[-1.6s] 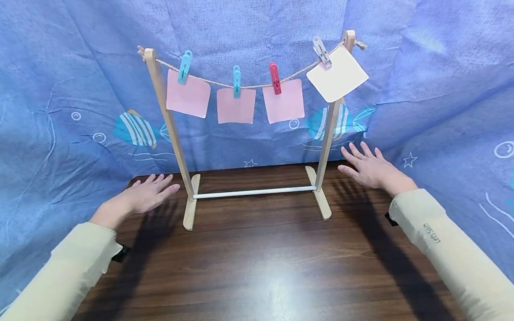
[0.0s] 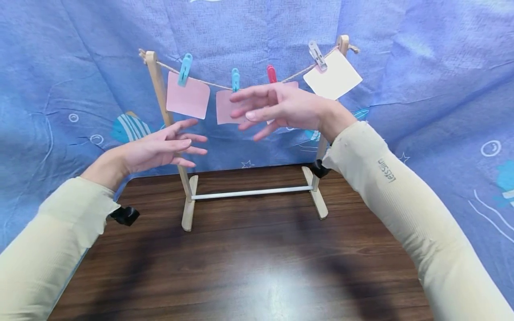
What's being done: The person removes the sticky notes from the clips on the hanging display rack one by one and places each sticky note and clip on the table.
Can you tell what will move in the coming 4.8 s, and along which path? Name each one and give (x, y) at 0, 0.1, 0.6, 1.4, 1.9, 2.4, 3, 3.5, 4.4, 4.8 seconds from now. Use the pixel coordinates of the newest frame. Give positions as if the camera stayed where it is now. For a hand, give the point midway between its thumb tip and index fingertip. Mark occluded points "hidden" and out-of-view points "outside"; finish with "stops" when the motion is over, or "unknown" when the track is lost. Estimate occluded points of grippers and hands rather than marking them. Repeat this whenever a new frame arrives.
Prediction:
pink sticky note: (188, 96) (188, 96) (188, 96) (184, 98) (180, 99) (185, 97) (179, 102) (176, 104) (177, 106) (170, 103)
light blue clothespin: (186, 70) (186, 70) (186, 70) (186, 70) (186, 72) (185, 71) (183, 75) (186, 82) stops
left hand: (194, 129) (194, 127) (198, 117) (195, 120) (189, 121) (188, 118) (183, 116) (177, 113) (176, 115) (169, 107)
right hand: (239, 107) (230, 96) (212, 73) (200, 73) (190, 73) (185, 55) (177, 62) (185, 75) (186, 75) (189, 72)

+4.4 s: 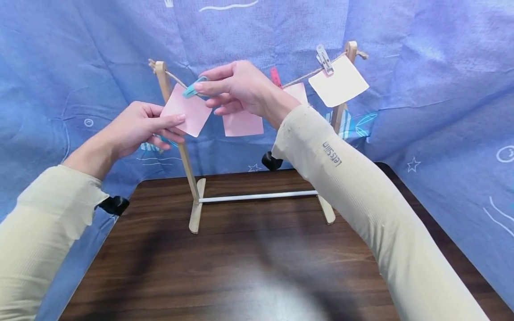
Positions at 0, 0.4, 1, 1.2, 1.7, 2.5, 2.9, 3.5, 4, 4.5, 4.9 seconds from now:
pink sticky note: (186, 111) (179, 108) (179, 108) (180, 112) (195, 122) (223, 164) (226, 190) (220, 206) (218, 211) stops
light blue clothespin: (194, 88) (194, 88) (200, 73) (203, 77) (224, 93) (292, 157) (304, 180) (308, 196) (311, 205) (308, 209) (307, 210)
left hand: (184, 120) (178, 112) (178, 113) (180, 119) (191, 131) (212, 161) (215, 186) (211, 205) (210, 211) (208, 213) (207, 216)
right hand: (195, 81) (197, 78) (207, 65) (210, 69) (231, 89) (300, 155) (311, 180) (315, 198) (317, 205) (313, 209) (312, 210)

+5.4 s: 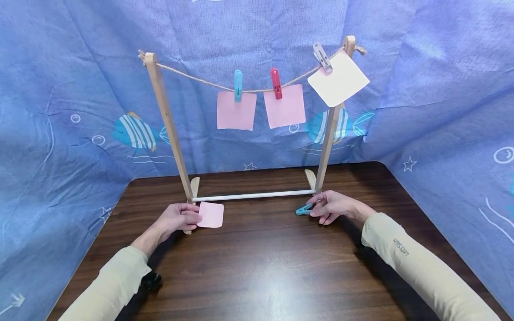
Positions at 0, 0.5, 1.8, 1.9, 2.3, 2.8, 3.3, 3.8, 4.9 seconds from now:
left hand: (200, 215) (198, 216) (197, 213) (198, 212) (203, 210) (208, 201) (210, 196) (215, 177) (216, 125)
right hand: (310, 211) (310, 211) (310, 206) (310, 204) (310, 198) (302, 191) (295, 187) (285, 174) (267, 125)

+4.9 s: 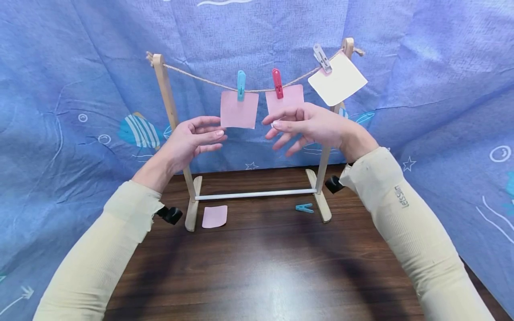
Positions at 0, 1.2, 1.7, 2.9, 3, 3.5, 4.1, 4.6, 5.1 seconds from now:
left hand: (219, 125) (222, 106) (224, 104) (226, 105) (226, 105) (226, 104) (227, 107) stops
right hand: (269, 124) (256, 82) (251, 79) (243, 77) (243, 76) (242, 75) (237, 78) (239, 83) (242, 90)

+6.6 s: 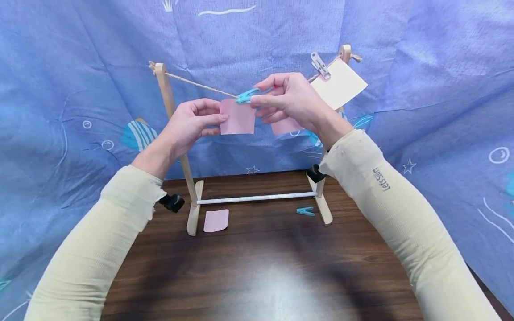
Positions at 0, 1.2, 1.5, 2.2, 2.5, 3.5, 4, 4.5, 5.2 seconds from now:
pink sticky note: (238, 117) (231, 124) (227, 130) (216, 171) (220, 196) (213, 252) (214, 247) stops
light blue clothespin: (247, 96) (261, 96) (273, 109) (291, 177) (294, 196) (309, 225) stops
left hand: (226, 112) (218, 120) (213, 130) (201, 173) (206, 198) (203, 249) (204, 245) stops
right hand: (253, 94) (271, 95) (282, 110) (301, 179) (303, 197) (315, 226) stops

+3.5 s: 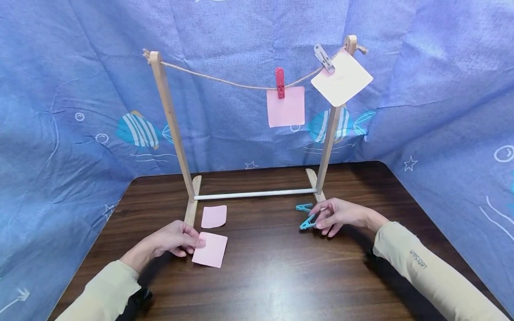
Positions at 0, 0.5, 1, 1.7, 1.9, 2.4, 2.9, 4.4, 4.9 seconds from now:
left hand: (200, 246) (201, 242) (201, 238) (200, 239) (199, 237) (197, 234) (198, 234) (216, 206) (226, 191)
right hand: (315, 224) (317, 225) (316, 225) (315, 223) (315, 223) (315, 221) (315, 217) (304, 188) (299, 179)

